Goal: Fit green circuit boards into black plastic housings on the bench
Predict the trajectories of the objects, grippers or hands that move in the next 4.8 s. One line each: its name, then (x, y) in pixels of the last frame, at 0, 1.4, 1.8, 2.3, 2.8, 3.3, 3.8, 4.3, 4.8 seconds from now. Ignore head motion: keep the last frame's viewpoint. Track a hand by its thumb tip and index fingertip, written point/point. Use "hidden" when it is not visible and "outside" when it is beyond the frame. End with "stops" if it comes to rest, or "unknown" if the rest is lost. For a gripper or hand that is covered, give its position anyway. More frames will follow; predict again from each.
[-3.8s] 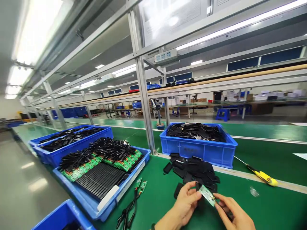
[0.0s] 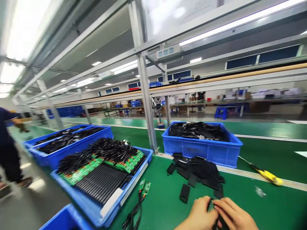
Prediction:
green circuit board with cables: (211, 206) (214, 210) (214, 207) (212, 206) (214, 204) (206, 194) (214, 201) hidden hidden
black plastic housing base: (210, 206) (215, 212) (214, 209) (212, 208) (214, 205) (206, 194) (213, 202) hidden hidden
black plastic housing cover: hidden hidden hidden hidden hidden (224, 191) (223, 202) (220, 208) (226, 204)
left hand: (219, 214)/(219, 211) (221, 212)/(220, 213) (220, 213)/(221, 214) (219, 212)/(219, 213) (229, 220)/(219, 206) (218, 205)/(211, 194) (231, 223)/(221, 201) (232, 225)/(227, 204) outside/(225, 197)
right hand: (220, 212)/(214, 205) (219, 204)/(216, 207) (219, 204)/(217, 207) (219, 204)/(217, 208) (255, 185)/(252, 188) (225, 193)/(227, 192) (227, 198)/(224, 190) (225, 198)/(221, 198) (226, 205)/(226, 187)

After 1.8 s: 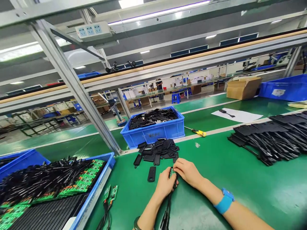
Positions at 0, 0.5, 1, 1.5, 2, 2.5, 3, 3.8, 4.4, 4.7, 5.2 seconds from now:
green circuit board with cables: (171, 172) (170, 172) (171, 170) (165, 166) (170, 168) hidden hidden hidden hidden hidden hidden
green circuit board with cables: (114, 193) (114, 193) (114, 193) (114, 193) (114, 193) (114, 193) (114, 193) (113, 195) (174, 157) (174, 155) (170, 160)
green circuit board with cables: (107, 193) (107, 193) (107, 193) (107, 193) (107, 193) (107, 193) (107, 193) (108, 195) (126, 186) (135, 182) (149, 176)
black plastic housing base: (172, 173) (171, 173) (171, 171) (165, 166) (169, 169) hidden hidden hidden hidden hidden hidden
black plastic housing cover: hidden hidden hidden (178, 156) (176, 165) (174, 170) (179, 165) (195, 158) stops
left hand: (175, 173)/(176, 174) (175, 173)/(175, 174) (179, 175)/(174, 169) (173, 169)/(169, 164) (180, 177)/(175, 165) (181, 177)/(179, 165) (187, 189)/(177, 161) (100, 211)/(97, 199) (160, 163)/(159, 161) (159, 163)/(158, 163) (167, 167)/(166, 165)
right hand: (174, 168)/(173, 170) (174, 168)/(174, 171) (193, 143)/(192, 145) (178, 158)/(180, 156) (176, 161)/(176, 156) (175, 161)/(175, 163) (178, 166)/(178, 153) (176, 177)/(172, 172) (176, 163)/(171, 166) (177, 164)/(174, 162) (179, 164)/(172, 159)

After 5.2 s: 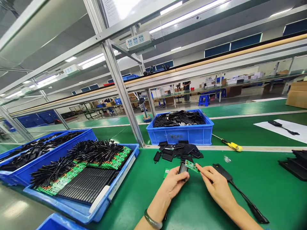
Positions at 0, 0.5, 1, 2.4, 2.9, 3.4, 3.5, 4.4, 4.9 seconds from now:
green circuit board with cables: (191, 166) (187, 170) (186, 171) hidden hidden hidden (192, 179) (180, 170) (190, 173)
black plastic housing base: (183, 169) (183, 170) (183, 170) hidden hidden (193, 183) (192, 180) (180, 170) (190, 174)
black plastic housing cover: hidden hidden hidden hidden hidden hidden hidden (194, 169) (196, 176)
left hand: (188, 172)/(187, 170) (189, 176)/(185, 163) (188, 173)/(185, 161) unknown
right hand: (201, 173)/(193, 166) (198, 175)/(193, 170) (195, 178)/(192, 177) unknown

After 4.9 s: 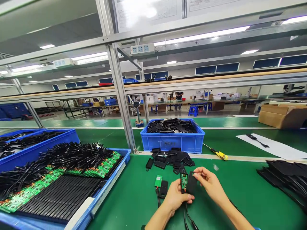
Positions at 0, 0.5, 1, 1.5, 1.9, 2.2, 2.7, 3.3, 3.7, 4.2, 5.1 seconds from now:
green circuit board with cables: (158, 181) (158, 181) (158, 181) (158, 181) (158, 181) (175, 187) (181, 169) (177, 174) stops
black plastic housing cover: (191, 183) (190, 186) (192, 178) (206, 180) stops
black plastic housing base: hidden hidden hidden (150, 167) (159, 168) (163, 168) (170, 171) (173, 174) (175, 177) stops
black plastic housing cover: (164, 189) (164, 189) (164, 189) (166, 192) (176, 190) (193, 189) stops
left hand: (196, 198)/(190, 183) (199, 198)/(196, 186) (190, 196)/(185, 173) (153, 172)/(148, 170) (159, 170)/(157, 168) (165, 170)/(162, 168) (172, 175)/(166, 163) (176, 176)/(175, 166) (177, 173)/(177, 171) (178, 173)/(176, 172) (180, 174)/(178, 172)
right hand: (195, 173)/(194, 172) (191, 175)/(191, 181) (191, 181)/(190, 169) (175, 210)/(165, 195) (174, 208)/(170, 207) (171, 215)/(171, 207) (187, 181)/(185, 177) (185, 184)/(184, 181) (182, 188)/(185, 188) (180, 186)/(185, 195) (181, 184)/(188, 195)

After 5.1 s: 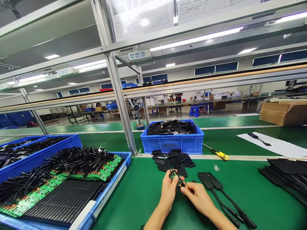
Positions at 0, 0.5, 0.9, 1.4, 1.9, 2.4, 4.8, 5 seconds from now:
green circuit board with cables: (177, 178) (181, 188) (183, 189) (180, 186) (176, 178) (181, 180) hidden hidden
black plastic housing base: (176, 178) (182, 188) (183, 190) (180, 186) (177, 178) (182, 181) hidden hidden
black plastic housing cover: (187, 188) (187, 188) (187, 188) (187, 188) (187, 189) (189, 176) hidden hidden
left hand: (180, 175)/(178, 173) (186, 192)/(190, 191) (185, 195)/(191, 193) (185, 184)/(184, 184) (182, 183)/(181, 179) (191, 193)/(186, 180) unknown
right hand: (182, 185)/(188, 196) (186, 186)/(182, 186) (187, 186)/(186, 191) (207, 167)/(206, 171) (198, 186)/(184, 177) (194, 173)/(192, 172) (191, 184)/(198, 172) (195, 187)/(201, 174)

